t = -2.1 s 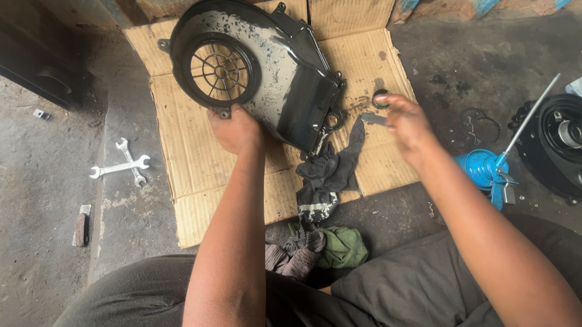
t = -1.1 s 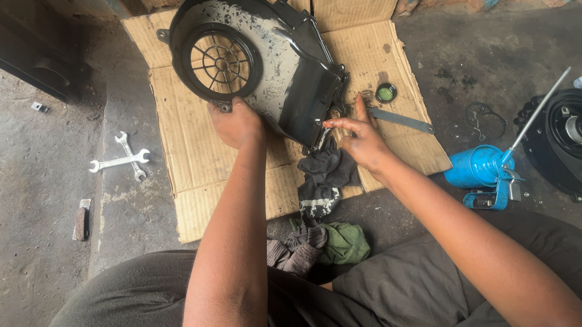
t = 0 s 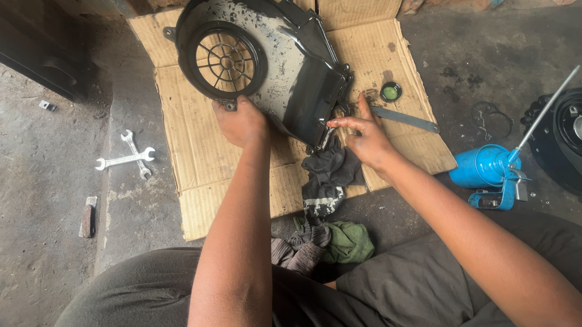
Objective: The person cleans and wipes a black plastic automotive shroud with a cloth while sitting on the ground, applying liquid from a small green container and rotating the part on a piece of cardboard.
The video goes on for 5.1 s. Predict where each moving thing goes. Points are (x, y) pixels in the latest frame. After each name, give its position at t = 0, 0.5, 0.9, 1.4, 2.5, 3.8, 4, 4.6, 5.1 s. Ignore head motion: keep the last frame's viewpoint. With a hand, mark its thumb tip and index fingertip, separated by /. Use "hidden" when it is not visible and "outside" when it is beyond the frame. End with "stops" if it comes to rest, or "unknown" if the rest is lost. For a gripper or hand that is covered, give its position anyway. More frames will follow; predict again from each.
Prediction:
black plastic fan shroud: (265, 64) (264, 63) (266, 65) (267, 66) (266, 65) (265, 68) (261, 66) (258, 72) (258, 77)
left hand: (243, 99)/(211, 104) (243, 98)/(212, 101) (244, 99)/(216, 100) (246, 98)/(214, 102) (245, 98)/(213, 105) (241, 99)/(215, 101) (240, 99)/(214, 102) (248, 103)/(234, 103) (264, 122)/(266, 128)
right hand: (350, 140)/(331, 124) (337, 163)/(325, 133) (348, 137)/(333, 125) (347, 138)/(333, 130) (347, 148)/(326, 149) (367, 142)/(344, 135) (396, 112)/(380, 89) (397, 116)/(387, 93) (367, 132)/(351, 109)

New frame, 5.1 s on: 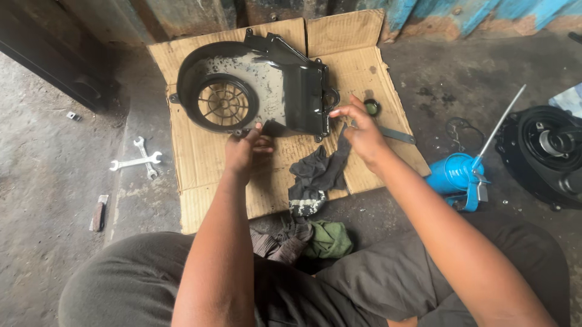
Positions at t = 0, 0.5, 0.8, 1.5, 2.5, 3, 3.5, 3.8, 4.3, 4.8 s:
right hand: (351, 137)/(336, 117) (344, 143)/(329, 127) (344, 145)/(327, 130) (344, 146)/(327, 130) (383, 121)/(372, 108) (378, 126)/(369, 109) (381, 122)/(368, 100) (357, 135)/(342, 115) (346, 146)/(328, 128) (344, 147)/(327, 129)

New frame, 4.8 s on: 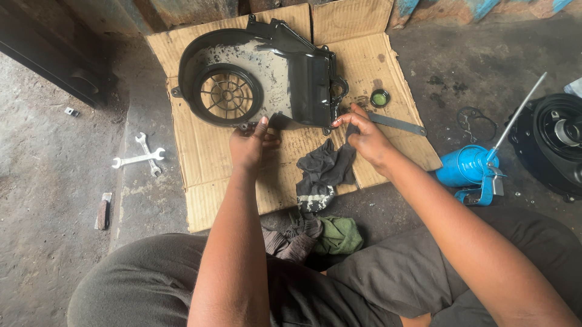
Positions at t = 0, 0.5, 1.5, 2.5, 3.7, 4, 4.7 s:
right hand: (352, 144)/(335, 126) (352, 144)/(334, 126) (355, 142)/(336, 135) (351, 131)/(338, 128) (352, 158)/(327, 152) (357, 142)/(335, 133) (368, 127)/(338, 107)

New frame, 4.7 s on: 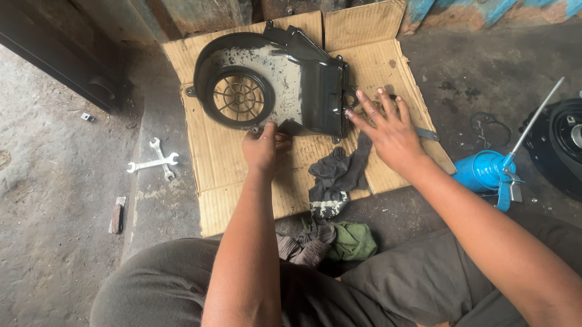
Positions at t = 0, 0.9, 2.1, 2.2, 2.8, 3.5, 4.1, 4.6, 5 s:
black plastic fan shroud: (270, 84) (276, 84) (278, 86) (276, 77) (279, 77) (279, 77) (278, 78) (279, 75) (284, 69)
dark grey cloth with white print: (336, 176) (336, 176) (333, 181) (329, 181) (327, 187) (330, 182) (333, 181) (329, 182) (340, 164)
left hand: (271, 121)/(272, 127) (271, 123)/(268, 125) (270, 118)/(273, 127) (267, 108)/(261, 115) (268, 116)/(271, 126) (271, 116)/(280, 125) (271, 116)/(278, 123) (271, 115)/(276, 121) (271, 105)/(258, 107)
right hand: (381, 132)/(351, 112) (368, 153)/(345, 141) (346, 137)/(343, 128) (344, 142)/(337, 129) (341, 163)/(333, 154) (349, 145)/(343, 138) (354, 133)/(351, 126) (347, 155)/(336, 145) (398, 94)/(394, 90)

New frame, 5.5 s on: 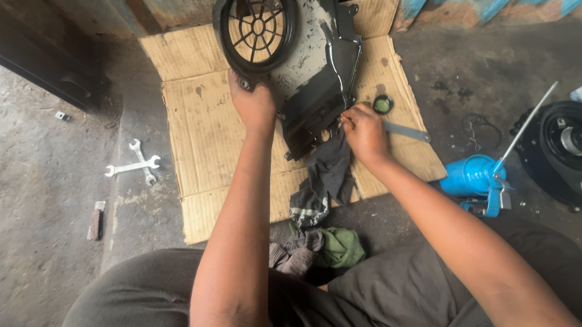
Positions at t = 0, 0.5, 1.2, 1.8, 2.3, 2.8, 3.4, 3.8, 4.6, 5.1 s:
black plastic fan shroud: (293, 56) (290, 56) (293, 62) (296, 64) (309, 61) (300, 67) (296, 66) (294, 62) stops
dark grey cloth with white print: (326, 175) (320, 175) (321, 175) (319, 183) (320, 185) (317, 186) (322, 181) (326, 178) stops
left hand: (259, 83)/(242, 62) (258, 83)/(239, 54) (262, 87)/(241, 61) (266, 90)/(246, 67) (276, 87)/(243, 64) (271, 90)/(250, 69) (272, 93)/(242, 73) (269, 92)/(238, 77) (269, 91)/(242, 69) (269, 91)/(241, 71)
right hand: (348, 121)/(345, 115) (338, 122)/(338, 120) (343, 119)/(338, 116) (336, 143)/(330, 133) (336, 144)/(331, 139) (334, 151)/(326, 143) (339, 124)/(338, 121) (336, 131)/(334, 127) (352, 136)/(342, 129) (348, 130)/(341, 126)

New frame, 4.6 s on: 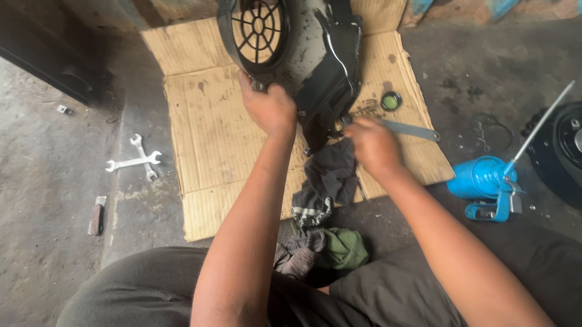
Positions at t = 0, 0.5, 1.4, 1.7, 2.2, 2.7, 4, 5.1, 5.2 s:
black plastic fan shroud: (297, 56) (297, 57) (318, 55) (315, 50) (298, 50) (318, 44) (312, 56) (301, 54) (296, 70)
dark grey cloth with white print: (326, 178) (329, 179) (330, 171) (321, 183) (328, 181) (331, 169) (315, 192) (349, 240) (349, 240)
left hand: (273, 90)/(246, 69) (272, 91)/(244, 71) (283, 96)/(269, 72) (282, 96)/(268, 76) (268, 89)/(252, 71) (275, 82)/(252, 54) (278, 103)/(270, 79) (266, 96)/(268, 98) (269, 108)/(269, 110)
right hand: (357, 136)/(347, 129) (353, 130)/(346, 126) (358, 113)/(350, 107) (338, 149)/(331, 137) (340, 135)/(336, 136) (362, 99)/(367, 93) (314, 123)/(306, 116) (340, 224)/(328, 224) (378, 186)/(362, 187)

